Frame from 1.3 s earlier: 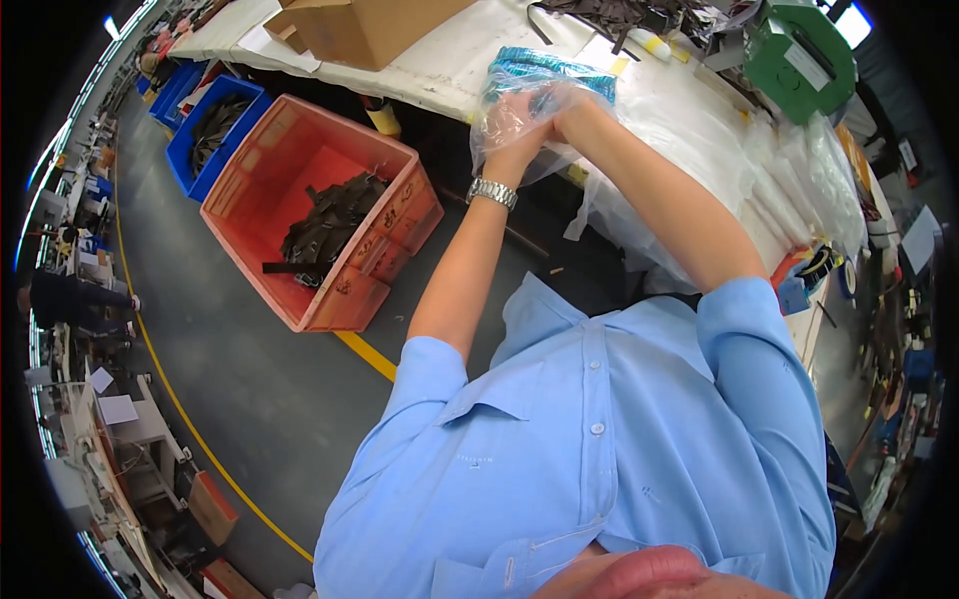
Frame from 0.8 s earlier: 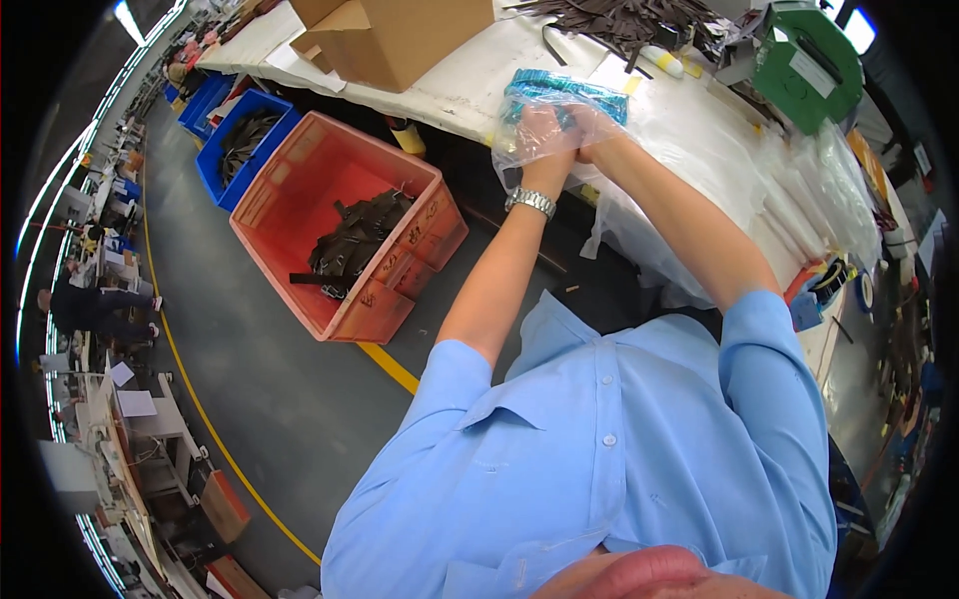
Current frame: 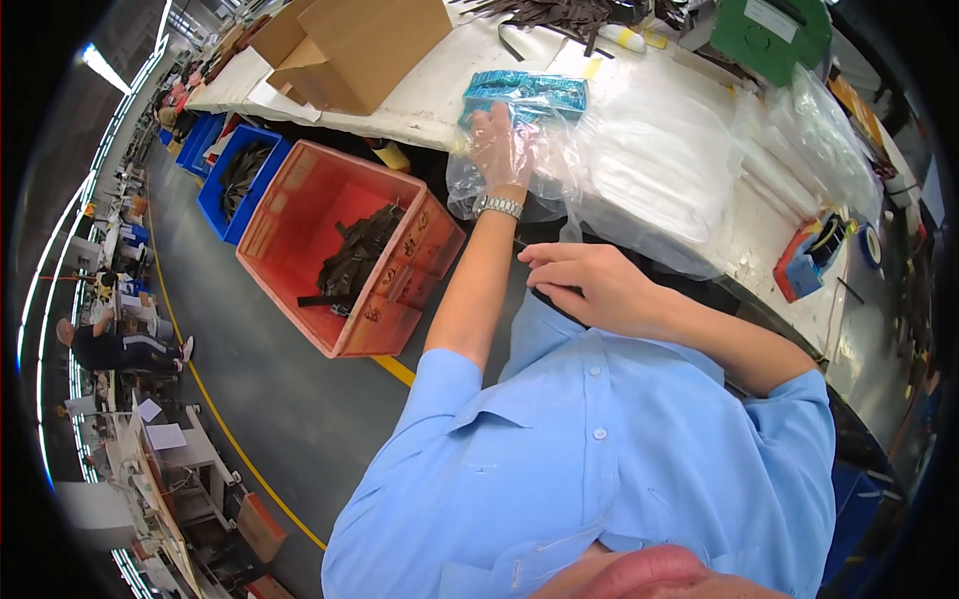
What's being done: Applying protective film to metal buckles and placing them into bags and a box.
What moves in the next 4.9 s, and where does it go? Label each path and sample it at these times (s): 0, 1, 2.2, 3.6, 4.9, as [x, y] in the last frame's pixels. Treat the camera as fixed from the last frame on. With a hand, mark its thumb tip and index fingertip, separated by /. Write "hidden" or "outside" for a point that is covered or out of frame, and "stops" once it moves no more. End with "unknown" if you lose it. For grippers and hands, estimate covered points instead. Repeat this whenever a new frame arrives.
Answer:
clear plastic bag of blue-filmed buckles: [521, 132] [518, 120] [508, 107] [520, 116] [531, 111]
left hand: [526, 131]/[502, 111] [515, 240]/[492, 198] [473, 171]/[453, 124] [517, 84]/[518, 72] [508, 89]/[505, 84]
right hand: [557, 284]/[530, 259] [540, 164]/[532, 163] [504, 129]/[506, 134] [519, 85]/[521, 64] [515, 81]/[526, 78]

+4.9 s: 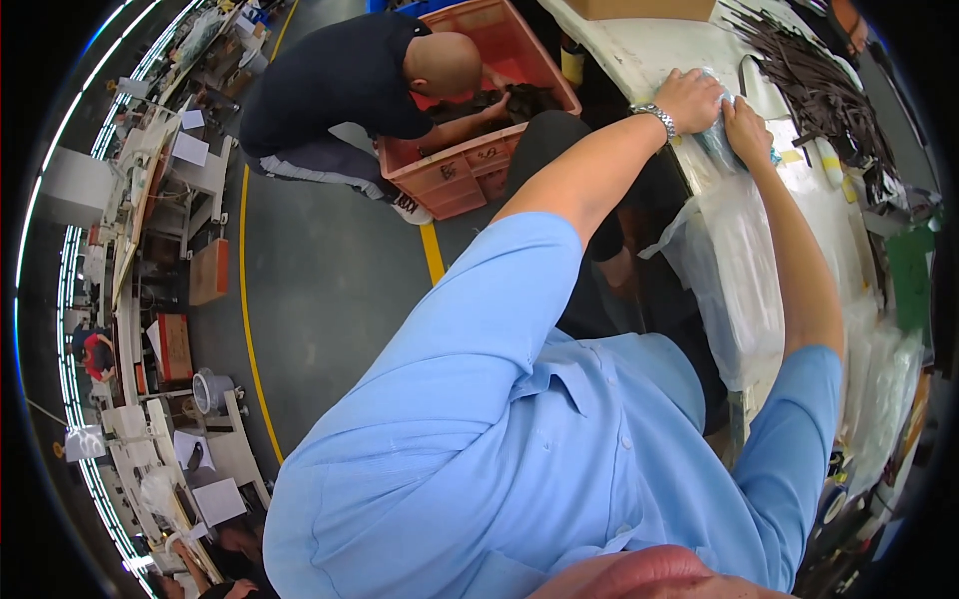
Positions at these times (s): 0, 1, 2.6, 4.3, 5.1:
clear plastic bag of blue-filmed buckles: [716, 135] [716, 131] [716, 121] outside [671, 28]
open cardboard box: [641, 9] [641, 9] [641, 9] outside outside
left hand: [715, 102]/[716, 96] [720, 106]/[721, 92] [704, 93]/[721, 73] outside outside
right hand: [724, 102]/[734, 108] [727, 102]/[737, 103] [728, 137]/[718, 144] outside [666, 37]/[668, 21]

